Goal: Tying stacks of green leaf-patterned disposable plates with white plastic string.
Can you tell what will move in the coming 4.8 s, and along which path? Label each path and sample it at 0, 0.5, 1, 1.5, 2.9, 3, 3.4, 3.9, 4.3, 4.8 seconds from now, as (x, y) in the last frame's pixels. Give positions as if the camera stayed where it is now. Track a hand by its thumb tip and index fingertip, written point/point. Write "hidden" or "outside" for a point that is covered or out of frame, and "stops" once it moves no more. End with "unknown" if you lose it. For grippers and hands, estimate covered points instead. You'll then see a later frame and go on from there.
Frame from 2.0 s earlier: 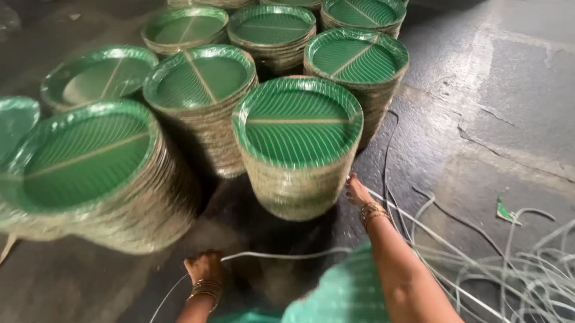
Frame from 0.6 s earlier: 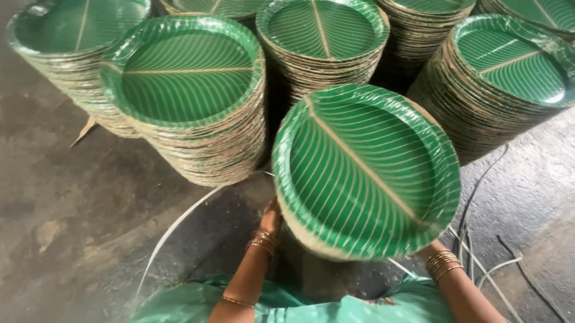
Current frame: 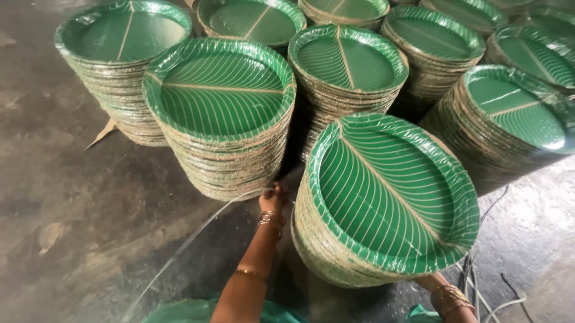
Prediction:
stack of green leaf-patterned plates: (382, 203) (339, 191) (316, 198) (316, 198) (300, 203) (299, 192) (298, 187) (298, 229) (290, 255) (290, 255)
white plastic string: (229, 203) (203, 147) (397, 308) (197, 124) (328, 175) (330, 165) (329, 155) (333, 208) (318, 255) (305, 281)
left hand: (280, 186)/(277, 186) (249, 143)/(250, 142) (240, 122)/(241, 122) (267, 77)/(260, 84) (321, 277)/(320, 230) (328, 263)/(326, 225) (334, 236)/(335, 214) (307, 301)/(319, 276) outside outside
right hand: (390, 259)/(387, 252) (370, 267)/(369, 264) (340, 294)/(341, 292) (343, 279)/(340, 271) (313, 317)/(314, 320) (311, 322)/outside outside outside outside (454, 300)/(429, 287)

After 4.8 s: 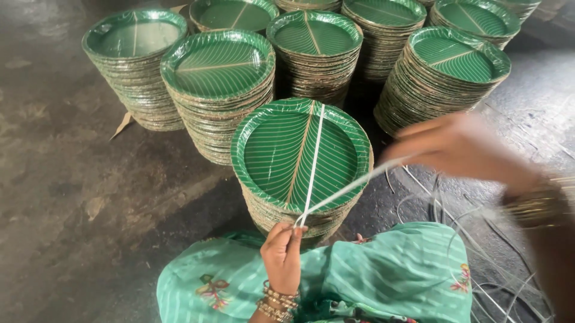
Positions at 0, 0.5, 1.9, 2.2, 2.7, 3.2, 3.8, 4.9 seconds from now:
white plastic string: (314, 170) (311, 176) (325, 178) (307, 178) (304, 174) (309, 170) (312, 174) (308, 169)
left hand: (300, 228)/(304, 227) (289, 226)/(302, 231) (316, 245)/(315, 239) (290, 244)/(289, 245) (287, 237)/(285, 235) (280, 236)/(279, 226) (309, 248)/(306, 237) (299, 245)/(300, 244)

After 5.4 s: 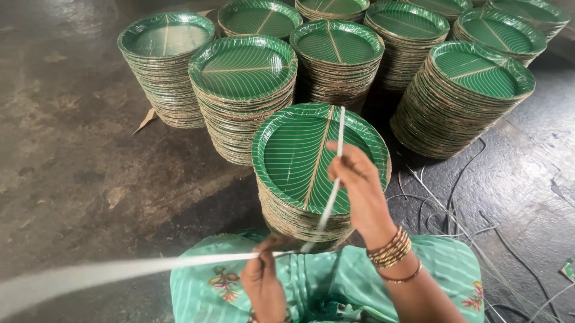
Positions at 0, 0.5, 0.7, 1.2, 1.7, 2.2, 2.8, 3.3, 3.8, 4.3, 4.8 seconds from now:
white plastic string: (336, 184) (316, 173) (315, 176) (309, 182) (315, 176) (308, 171) (317, 178) (317, 173) (320, 172) (315, 181) (315, 180)
left hand: (269, 251)/(283, 244) (271, 302)/(287, 303) (269, 308)/(288, 305) (253, 262)/(280, 245) (319, 205)/(317, 188) (296, 211)/(305, 212) (321, 224)/(319, 227) (316, 225)/(321, 237) (317, 223)/(323, 235) (316, 233)/(316, 233) (316, 237)/(313, 240)
right hand: (335, 163)/(325, 149) (316, 168)/(305, 160) (314, 168)/(303, 162) (308, 239)/(300, 239) (316, 251)/(304, 249) outside/(323, 318) (311, 170)/(315, 177) (318, 180)/(320, 170) (326, 190)/(323, 182) (363, 165)/(364, 157) (324, 134)/(322, 136)

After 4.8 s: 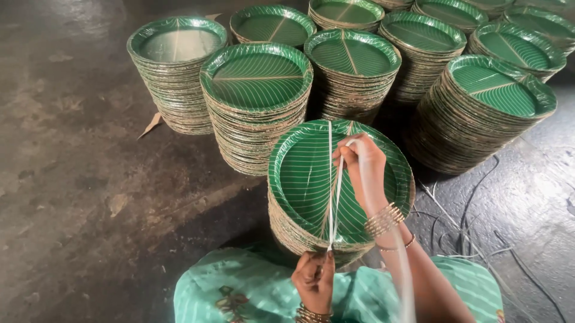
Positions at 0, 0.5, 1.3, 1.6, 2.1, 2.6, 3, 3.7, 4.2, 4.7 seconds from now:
white plastic string: (332, 197) (334, 202) (344, 206) (344, 205) (342, 196) (345, 202) (344, 203) (352, 202) (344, 201) (338, 200)
left hand: (330, 257)/(326, 260) (331, 258)/(330, 263) (343, 262)/(341, 257) (342, 261)/(342, 251) (342, 258)/(342, 252) (338, 270)/(338, 263) (337, 263)/(335, 257) (346, 278)/(351, 266) (349, 289)/(356, 285) (338, 276)/(341, 276)
right hand: (343, 149)/(341, 152) (348, 236)/(333, 224) (340, 154)/(330, 146) (340, 141)/(332, 136) (342, 127)/(338, 122) (350, 163)/(367, 173) (354, 194)/(360, 201) (370, 175)/(371, 185) (368, 194)/(366, 198) (370, 189)/(363, 178)

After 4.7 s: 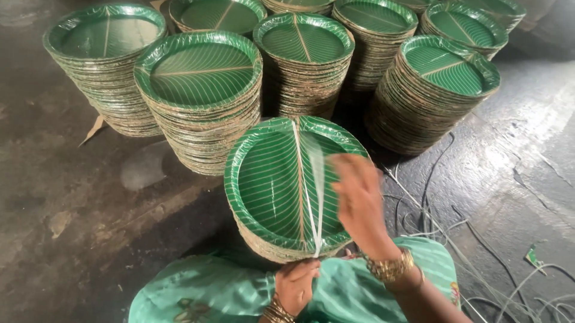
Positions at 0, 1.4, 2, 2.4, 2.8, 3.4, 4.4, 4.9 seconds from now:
stack of green leaf-patterned plates: (296, 191) (296, 191) (304, 202) (307, 194) stops
white plastic string: (309, 197) (316, 202) (305, 197) (312, 200) (314, 170) (313, 188) (307, 190) (303, 203)
left hand: (313, 274)/(316, 273) (326, 123)/(329, 132) (294, 110)/(288, 115) (324, 91)/(313, 103) (351, 175)/(349, 186) (319, 254)/(314, 241) (308, 276)/(309, 256) (308, 260)/(302, 265)
right hand: (337, 187)/(329, 177) (335, 272)/(328, 270) unknown

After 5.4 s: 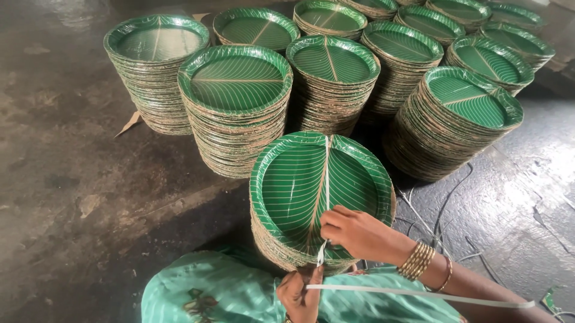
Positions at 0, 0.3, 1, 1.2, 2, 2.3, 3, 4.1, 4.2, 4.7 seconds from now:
stack of green leaf-patterned plates: (322, 203) (322, 203) (322, 203) (322, 203) (322, 203) (328, 214) (316, 209) stops
white plastic string: (327, 202) (327, 205) (323, 207) (321, 211) (323, 209) (326, 216) (315, 203) (318, 209) (313, 214) (319, 222)
left hand: (320, 267)/(313, 272) (321, 268)/(313, 274) (320, 268)/(312, 276) (319, 269)/(312, 275) (304, 258)/(304, 257) (304, 258)/(306, 253) (297, 284)/(297, 272) (300, 275)/(296, 269) (300, 273)/(295, 272) (296, 288)/(295, 282)
right hand: (333, 246)/(330, 239) (342, 243)/(325, 226) (337, 249)/(311, 237) (343, 299)/(322, 253) (316, 319)/(318, 318) (313, 316)/(318, 321) (299, 246)/(299, 248) (320, 246)/(313, 237) (326, 261)/(321, 248) (319, 298)/(315, 297)

